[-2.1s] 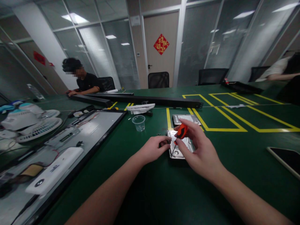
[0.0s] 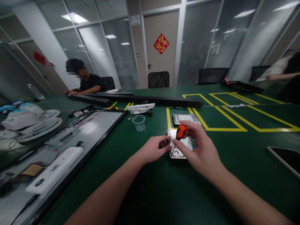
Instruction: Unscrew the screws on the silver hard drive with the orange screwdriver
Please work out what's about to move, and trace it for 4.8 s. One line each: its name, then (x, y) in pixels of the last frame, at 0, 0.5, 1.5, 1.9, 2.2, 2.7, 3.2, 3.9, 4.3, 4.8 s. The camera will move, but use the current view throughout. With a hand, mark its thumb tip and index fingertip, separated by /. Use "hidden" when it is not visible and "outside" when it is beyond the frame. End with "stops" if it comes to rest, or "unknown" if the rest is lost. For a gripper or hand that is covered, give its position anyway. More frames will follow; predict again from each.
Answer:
orange and black screwdriver: (180, 134) (180, 135) (181, 134) (179, 135) (178, 137) (177, 138) (178, 137) (178, 138) (178, 139) (178, 140)
silver hard drive: (180, 145) (180, 145) (181, 145) (180, 147) (179, 150) (179, 152) stops
left hand: (172, 147)/(173, 142) (173, 148)/(173, 142) (175, 147)/(176, 130) (173, 149)/(175, 131) (173, 153)/(175, 133) (173, 154)/(170, 130) (172, 159)/(172, 140) (173, 156)/(174, 142) stops
right hand: (175, 139)/(178, 123) (175, 139)/(177, 123) (179, 138)/(178, 121) (177, 140)/(176, 122) (176, 142)/(175, 123) (175, 143)/(174, 124) (176, 143)/(176, 123) (174, 145)/(177, 123) (172, 145)/(175, 125) (173, 148)/(175, 128)

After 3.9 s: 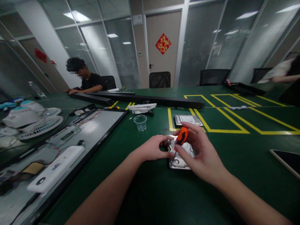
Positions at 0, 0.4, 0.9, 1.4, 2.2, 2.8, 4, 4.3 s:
right hand: (177, 146)/(180, 124) (175, 146)/(178, 126) (175, 150)/(178, 129) (175, 152)/(175, 128) (174, 149)/(177, 127) (176, 148)/(177, 128) (174, 150)/(177, 129) (177, 150)/(175, 127)

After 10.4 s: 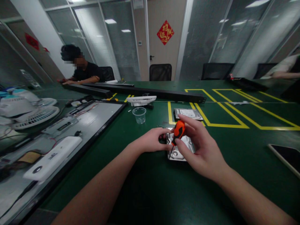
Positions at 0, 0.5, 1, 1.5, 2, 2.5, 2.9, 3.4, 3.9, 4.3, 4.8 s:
right hand: (177, 141)/(177, 117) (173, 141)/(176, 120) (172, 143)/(177, 122) (173, 143)/(175, 123) (178, 140)/(177, 122) (176, 141)/(176, 121) (173, 142)/(178, 121) (173, 143)/(175, 121) (177, 142)/(176, 120) (174, 141)/(177, 122) (178, 141)/(179, 122)

